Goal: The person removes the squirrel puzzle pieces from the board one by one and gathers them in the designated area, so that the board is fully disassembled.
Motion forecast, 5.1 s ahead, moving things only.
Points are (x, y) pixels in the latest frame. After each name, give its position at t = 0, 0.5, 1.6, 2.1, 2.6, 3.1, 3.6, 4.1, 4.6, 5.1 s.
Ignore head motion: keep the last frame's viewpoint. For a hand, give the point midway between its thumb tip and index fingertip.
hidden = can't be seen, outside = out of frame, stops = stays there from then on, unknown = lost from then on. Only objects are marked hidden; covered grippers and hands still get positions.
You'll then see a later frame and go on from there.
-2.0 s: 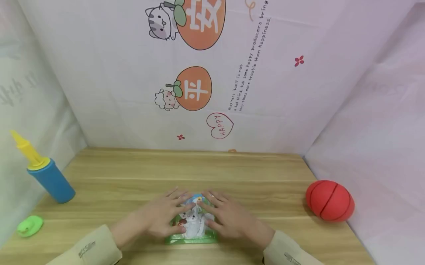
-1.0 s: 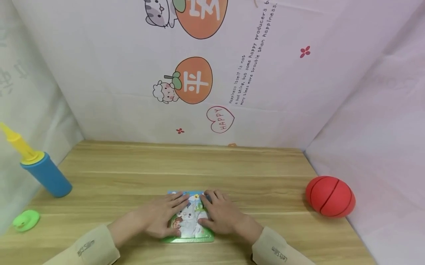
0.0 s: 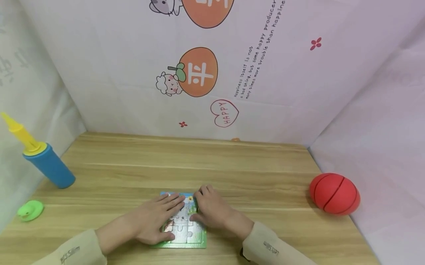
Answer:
puzzle piece with small trees and sky: (193, 202) (193, 202) (197, 205) (242, 188) (266, 199) stops
right hand: (196, 207) (195, 206) (198, 206) (244, 187) (267, 199) (266, 198) (238, 188) (189, 199) (186, 205) (185, 205)

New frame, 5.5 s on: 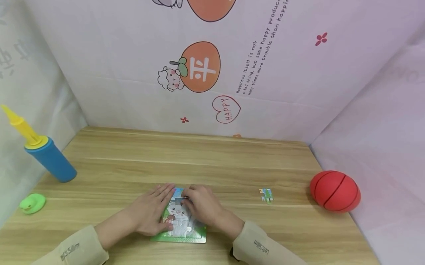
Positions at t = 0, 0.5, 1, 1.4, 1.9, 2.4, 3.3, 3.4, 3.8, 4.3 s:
puzzle piece with blue sky and mountain: (182, 195) (198, 189) (241, 187) (243, 195) stops
right hand: (186, 199) (205, 188) (247, 185) (249, 193) (246, 191) (196, 197) (172, 207) (172, 207) (170, 201) (168, 199)

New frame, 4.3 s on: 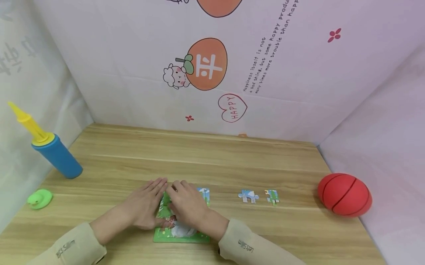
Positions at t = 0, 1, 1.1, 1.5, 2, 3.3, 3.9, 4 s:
puzzle piece with green treetop: (167, 195) (214, 195) (215, 195) (216, 193) stops
right hand: (172, 199) (216, 190) (217, 191) (218, 189) (220, 189) (198, 217) stops

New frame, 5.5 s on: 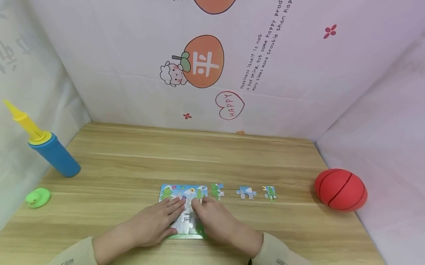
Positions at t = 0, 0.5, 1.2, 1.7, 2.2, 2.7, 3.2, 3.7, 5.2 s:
puzzle piece with squirrel tail tip: (195, 208) (245, 205) (273, 216) stops
puzzle piece with gray squirrel face: (185, 208) (185, 208) (185, 208) (185, 208) (185, 208) (185, 208) (185, 208) (180, 206) (198, 200)
right hand: (203, 213) (253, 205) (278, 214) (277, 215) (229, 200) (185, 210) (184, 212) (184, 212) (200, 200)

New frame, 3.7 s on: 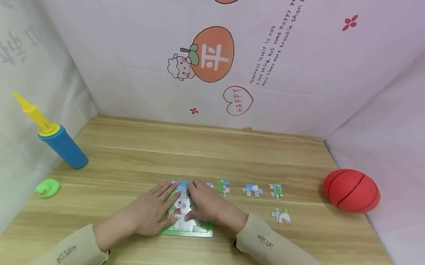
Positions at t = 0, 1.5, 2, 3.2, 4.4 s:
puzzle piece with gray squirrel face: (187, 203) (205, 198) (245, 208) (255, 217) (256, 218)
right hand: (190, 208) (206, 197) (249, 200) (258, 209) (182, 211)

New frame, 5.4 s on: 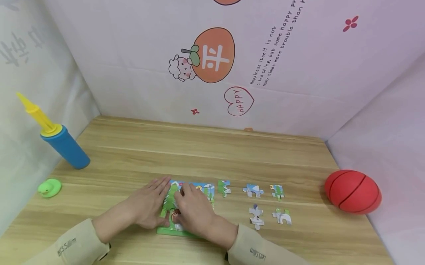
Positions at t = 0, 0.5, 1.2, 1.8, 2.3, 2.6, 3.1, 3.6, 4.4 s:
puzzle piece with green foliage: (171, 204) (169, 205) (169, 205) (216, 201) (225, 210) (224, 209) (223, 210) hidden hidden
right hand: (180, 212) (183, 212) (182, 213) (225, 199) (232, 205) (231, 206) (230, 203) (203, 217) (202, 223)

